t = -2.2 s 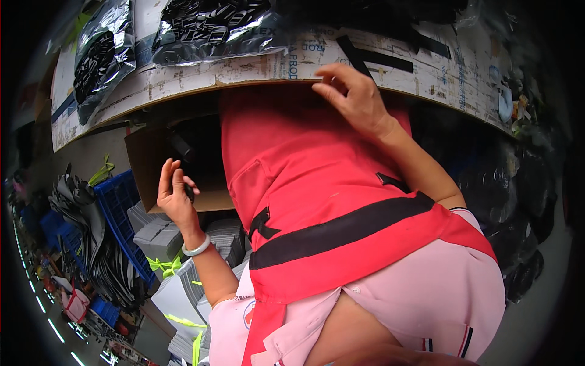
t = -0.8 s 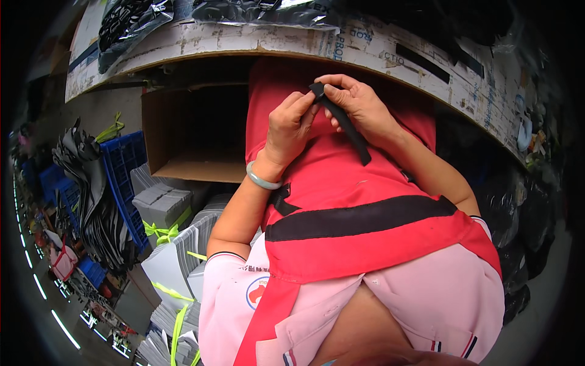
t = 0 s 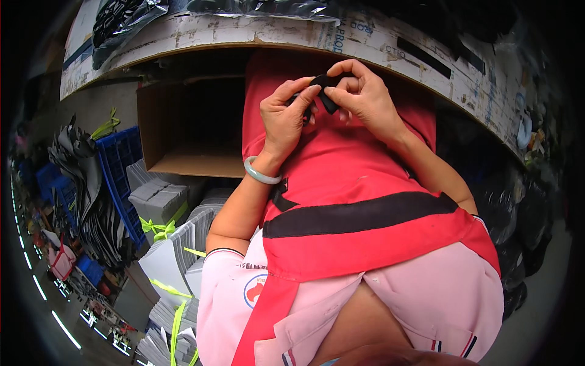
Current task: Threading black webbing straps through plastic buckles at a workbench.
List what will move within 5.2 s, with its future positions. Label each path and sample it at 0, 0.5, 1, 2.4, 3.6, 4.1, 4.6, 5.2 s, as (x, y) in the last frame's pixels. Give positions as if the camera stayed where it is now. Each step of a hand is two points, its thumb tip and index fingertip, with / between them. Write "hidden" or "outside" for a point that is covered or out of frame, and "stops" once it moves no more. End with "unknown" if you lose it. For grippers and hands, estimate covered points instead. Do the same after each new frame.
black webbing strap: (424, 58) (424, 58) (424, 58) (336, 119) (332, 106) (333, 107) (324, 98) (320, 105)
black plastic buckle: (317, 83) (324, 113) (325, 126) hidden hidden hidden hidden hidden
black plastic buckle: hidden hidden hidden (301, 102) (307, 92) (309, 88) (314, 85) (319, 112)
black plastic buckle: hidden hidden hidden (290, 130) (299, 118) (299, 112) (308, 108) hidden
left hand: (315, 90)/(317, 81) (315, 116)/(319, 109) (314, 130)/(320, 124) (295, 97)/(309, 92) (305, 88)/(316, 91) (299, 88)/(312, 86) (308, 89)/(312, 81) (311, 116)/(317, 106)
right hand: (330, 91)/(331, 80) (332, 88)/(329, 90) (330, 89)/(331, 84) (321, 100)/(319, 111) (317, 85)/(308, 84) (323, 94)/(318, 85) (329, 95)/(329, 80) (328, 105)/(329, 112)

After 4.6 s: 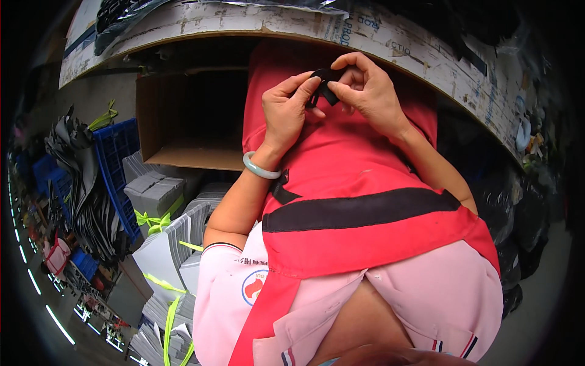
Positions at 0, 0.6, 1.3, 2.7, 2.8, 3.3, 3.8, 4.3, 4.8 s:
black webbing strap: hidden hidden hidden hidden hidden hidden hidden (381, 45) (367, 72)
black plastic buckle: (319, 76) (324, 103) (327, 115) hidden hidden hidden hidden hidden hidden
black plastic buckle: (313, 99) hidden hidden (291, 90) (302, 83) (307, 85) (315, 87) (325, 71) (309, 67)
bunch of black webbing straps: hidden hidden hidden outside outside (428, 40) (444, 44) (432, 34) (427, 32)
left hand: (313, 80)/(318, 72) (315, 107)/(322, 97) (318, 118)/(327, 110) (295, 90)/(302, 79) (304, 86)/(312, 77) (309, 88)/(313, 83) (310, 87)/(316, 85) (319, 73)/(327, 77) (306, 69)/(312, 73)
right hand: (334, 86)/(335, 72) (334, 96)/(333, 103) (340, 72)/(336, 74) (408, 12)/outside (413, 13)/outside (412, 51)/(415, 31) (440, 55)/(442, 37) (442, 44)/(439, 29) (351, 91)/(344, 70)

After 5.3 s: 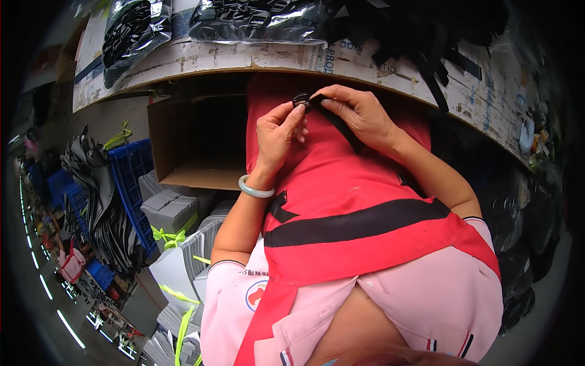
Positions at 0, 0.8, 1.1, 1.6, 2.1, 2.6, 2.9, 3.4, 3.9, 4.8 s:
black webbing strap: (340, 126) (338, 122) (329, 104) (323, 114) (318, 128) hidden hidden hidden hidden hidden
black plastic buckle: (302, 102) (317, 99) (314, 96) (320, 101) (321, 121) hidden hidden hidden hidden hidden
black plastic buckle: hidden hidden hidden hidden hidden hidden hidden hidden (307, 54) (315, 109)
left hand: (300, 108)/(306, 103) (313, 112)/(313, 96) (306, 98)/(314, 97) (312, 112)/(314, 101) (311, 128)/(317, 120) (214, 144)/(208, 124) (270, 23)/(251, 1) outside (318, 55)/(318, 59) (306, 100)/(319, 112)
right hand: (324, 105)/(322, 102) (327, 96)/(320, 97) (334, 104)/(331, 98) (331, 100)/(328, 97) (326, 107)/(327, 103) (332, 92)/(333, 85) (339, 68)/(341, 63) (338, 68)/(340, 64) (337, 72)/(338, 66) (440, 50)/(441, 49)

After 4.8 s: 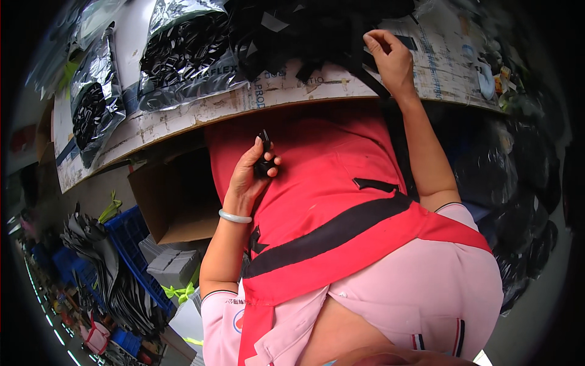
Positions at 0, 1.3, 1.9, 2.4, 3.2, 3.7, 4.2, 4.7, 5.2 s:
black webbing strap: (358, 48) (284, 138) (272, 124) (277, 147) (266, 164) hidden hidden hidden hidden
black plastic buckle: (264, 142) (271, 130) (260, 125) (270, 135) (273, 182) hidden hidden hidden hidden
black plastic buckle: hidden hidden hidden hidden hidden (251, 188) (261, 158) (267, 150) (345, 93)
left hand: (254, 137)/(269, 143) (271, 140)/(266, 131) (259, 131)/(263, 125) (267, 146)/(266, 136) (265, 189)/(263, 180) (236, 169)/(253, 166) (259, 161)/(262, 155) (263, 151)/(268, 153) (339, 100)/(339, 102)
right hand: (361, 41)/(363, 39) (280, 122)/(278, 128) (283, 134)/(291, 134) (279, 128)/(282, 135) (266, 149)/(270, 143) (255, 188)/(247, 174) (269, 158)/(270, 159) (386, 90)/(391, 87) (395, 63)/(395, 59)

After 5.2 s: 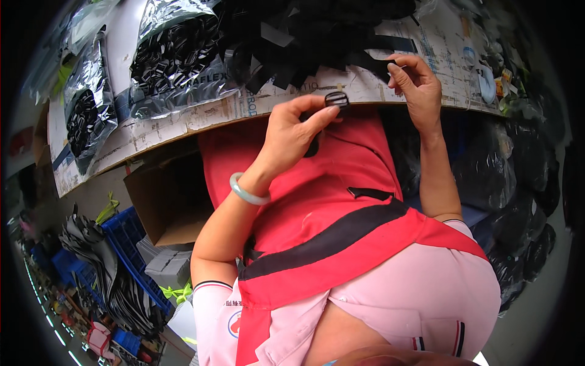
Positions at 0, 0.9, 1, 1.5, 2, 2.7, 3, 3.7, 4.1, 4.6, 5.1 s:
black webbing strap: (373, 64) (402, 67) (467, 103) (366, 97) (414, 73) (309, 167) (303, 163) (288, 169) (275, 146) (270, 156) (264, 174)
black plastic buckle: (336, 100) (338, 110) (338, 112) (339, 119) (305, 160) (278, 139) (275, 138) (273, 137) (260, 136) (263, 139) (262, 168)
left hand: (329, 108)/(330, 110) (342, 48)/(331, 44) (340, 49)/(332, 45) (337, 121)/(342, 125) (296, 161)/(296, 165) (278, 150)/(274, 142) (275, 149)/(270, 142) (266, 151)/(266, 140) (259, 141)/(265, 136) (263, 149)/(260, 140) (259, 174)/(257, 166)
right hand: (391, 67)/(391, 62) (459, 75)/(456, 70) (502, 88)/(497, 76) (387, 62)/(380, 62) (434, 42)/(423, 39) (291, 144)/(294, 147) (288, 134)/(286, 140) (281, 133)/(276, 129) (282, 146)/(275, 139) (270, 140)/(273, 142) (270, 153)/(271, 154)

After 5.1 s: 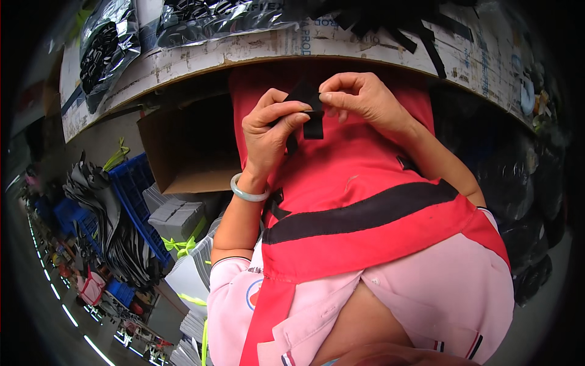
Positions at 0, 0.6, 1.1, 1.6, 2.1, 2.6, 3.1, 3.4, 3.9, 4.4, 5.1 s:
black webbing strap: (313, 119) (303, 125) (301, 130) (183, 140) hidden hidden hidden hidden hidden hidden hidden
black webbing strap: hidden hidden hidden hidden (330, 75) (310, 122) (312, 122) (315, 125) (322, 115) (329, 113) (310, 115)
black plastic buckle: (312, 112) (305, 117) (303, 120) hidden hidden hidden hidden hidden hidden hidden hidden
black plastic buckle: hidden hidden hidden (204, 184) (272, 123) (292, 99) (279, 116) (296, 116) (315, 111) (305, 102) (300, 85)
left hand: (307, 118)/(307, 107) (295, 121)/(295, 113) (294, 125)/(296, 118) (195, 151)/(193, 143) (253, 100)/(277, 97) (284, 100)/(297, 90) (298, 111)/(302, 107) (296, 104)/(302, 103) (310, 116)/(312, 111) (301, 105)/(299, 96) (297, 99)/(296, 85)
right hand: (325, 97)/(322, 100) (317, 107)/(316, 95) (314, 109)/(312, 102) (298, 121)/(295, 119) (330, 71)/(323, 79) (303, 107)/(303, 108) (306, 101)/(308, 106) (306, 112)/(312, 118) (312, 96)/(315, 105) (310, 99)/(309, 96) (311, 76)/(309, 87)

